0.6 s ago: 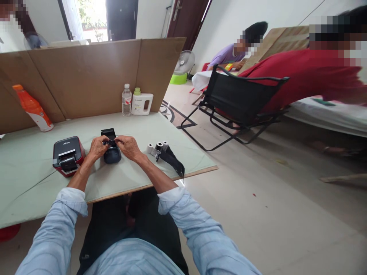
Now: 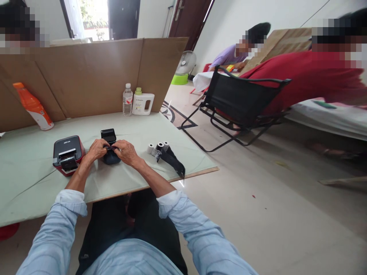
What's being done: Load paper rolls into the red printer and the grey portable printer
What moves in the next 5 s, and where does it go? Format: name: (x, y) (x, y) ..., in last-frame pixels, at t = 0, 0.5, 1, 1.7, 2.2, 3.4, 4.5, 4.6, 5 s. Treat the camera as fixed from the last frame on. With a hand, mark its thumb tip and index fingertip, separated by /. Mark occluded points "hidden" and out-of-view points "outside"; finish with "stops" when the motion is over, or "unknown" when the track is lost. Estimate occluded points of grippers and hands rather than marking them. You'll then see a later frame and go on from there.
left hand: (104, 150)/(111, 148) (99, 148)/(102, 138) (102, 145)/(102, 134) (107, 166)/(107, 148) stops
right hand: (115, 148)/(110, 148) (114, 158)/(108, 155) (113, 161)/(108, 157) (111, 166)/(113, 147) (112, 165)/(113, 148) (113, 166)/(115, 150) (113, 167)/(116, 149) (113, 167)/(117, 148) (114, 168)/(119, 148)

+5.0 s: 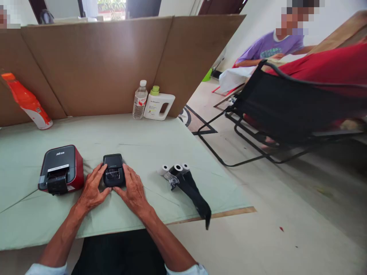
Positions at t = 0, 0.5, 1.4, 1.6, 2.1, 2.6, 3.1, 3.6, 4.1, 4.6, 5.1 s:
grey portable printer: (114, 170) (117, 165) (142, 148) stops
red and black printer: (61, 170) (61, 170) (61, 170) (61, 170) (61, 170) (61, 170) (61, 170) (61, 170) (60, 172) (81, 164) (103, 167)
left hand: (107, 187)/(106, 165) (113, 180)/(112, 158) (132, 160)/(133, 140) (123, 174)/(128, 162) (116, 195)/(121, 190) (93, 231)/(98, 219) (57, 216)/(53, 200) (39, 227)/(38, 213) (64, 195)/(56, 177) (83, 188)/(74, 170) (102, 190)/(94, 170)
right hand: (115, 186)/(123, 163) (120, 180)/(127, 157) (147, 156)/(144, 145) (129, 177)/(127, 174) (126, 182)/(125, 182) (138, 217)/(131, 210) (206, 192)/(204, 183) (198, 201)/(193, 190) (76, 194)/(79, 169) (86, 188)/(91, 165) (106, 188)/(112, 167)

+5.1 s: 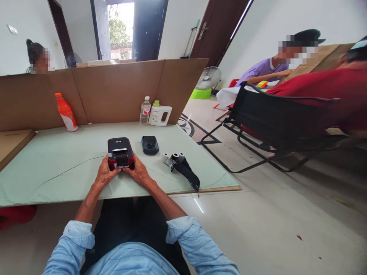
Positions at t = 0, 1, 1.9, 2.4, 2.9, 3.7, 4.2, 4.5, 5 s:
paper roll with black strip: (122, 158) (122, 158) (122, 158) (122, 158) (122, 158) (122, 158) (122, 158) (121, 157) (118, 152)
left hand: (120, 169)/(113, 155) (114, 165)/(112, 153) (113, 163)/(111, 154) (113, 161)/(110, 153) (113, 161)/(111, 154) (113, 161)/(111, 154) (111, 161)/(110, 153) (113, 159)/(117, 152) (115, 146)/(116, 151)

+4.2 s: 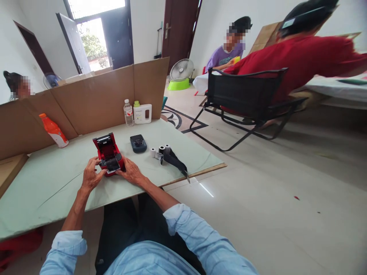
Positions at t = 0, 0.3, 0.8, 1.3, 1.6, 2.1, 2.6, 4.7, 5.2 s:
paper roll with black strip: (111, 163) (112, 163) (108, 159) (105, 154) (106, 145) (176, 134) (179, 151) (175, 153) (175, 153)
left hand: (104, 170)/(102, 162) (106, 167)/(108, 160) (104, 155)/(107, 158) (107, 156)/(107, 156) (107, 152)/(108, 150) (163, 129)/(168, 129) (170, 140)/(174, 143) unknown
right hand: (115, 172)/(118, 155) (116, 172)/(119, 155) (118, 168)/(120, 155) (106, 151)/(103, 152) (107, 141)/(102, 142) (191, 142)/(186, 146) (192, 158)/(186, 159) unknown

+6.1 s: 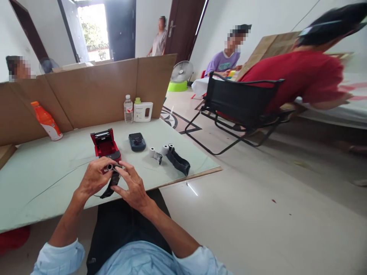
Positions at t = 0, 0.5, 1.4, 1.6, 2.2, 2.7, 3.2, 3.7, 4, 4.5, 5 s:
red and black printer: (106, 147) (106, 147) (106, 147) (106, 147) (106, 147) (106, 153) (106, 157) (107, 155) stops
paper roll with black strip: (112, 169) (112, 167) (110, 147) (107, 148) (106, 152) (105, 153) hidden hidden hidden hidden hidden
left hand: (111, 169)/(117, 165) (110, 168)/(113, 165) (105, 152)/(105, 150) (103, 153)/(104, 153) (101, 155)/(104, 156) (93, 140)/(96, 134) (101, 167)/(100, 153) (104, 167)/(99, 152) (105, 166)/(100, 152) (105, 166)/(100, 153) (106, 168)/(99, 150)
right hand: (113, 185)/(115, 165) (115, 179)/(111, 168) (116, 148)/(112, 151) (114, 149)/(109, 151) (112, 151)/(105, 152) (110, 159)/(107, 158) (112, 163)/(108, 162) (111, 166)/(109, 147) (111, 166)/(112, 147) (112, 165)/(112, 149) (114, 167)/(114, 150)

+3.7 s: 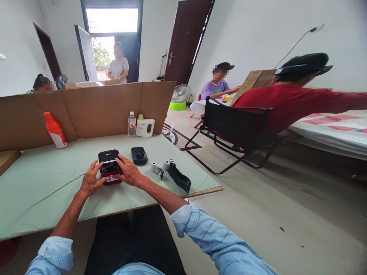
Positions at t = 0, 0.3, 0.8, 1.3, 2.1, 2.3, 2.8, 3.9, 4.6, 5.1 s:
grey portable printer: (139, 155) (139, 155) (139, 155) (139, 155) (139, 155) (139, 155) (139, 155) (139, 154) (133, 151) (121, 162)
red and black printer: (111, 166) (111, 166) (111, 168) (112, 165) (83, 170) stops
left hand: (107, 177)/(103, 162) (108, 177)/(104, 162) (108, 176)/(104, 163) (109, 178)/(103, 160) (82, 182)/(73, 165) (80, 180)/(71, 165) (109, 182)/(113, 178) (141, 165)/(136, 152) (134, 163)/(129, 148) (117, 172)/(113, 158)
right hand: (114, 177)/(114, 158) (114, 177)/(116, 158) (114, 176)/(115, 160) (116, 178)/(118, 161) (89, 183)/(91, 166) (100, 181)/(100, 168) (120, 179)/(121, 179) (139, 153)/(144, 154) (132, 150)/(136, 150) (123, 167)/(126, 158)

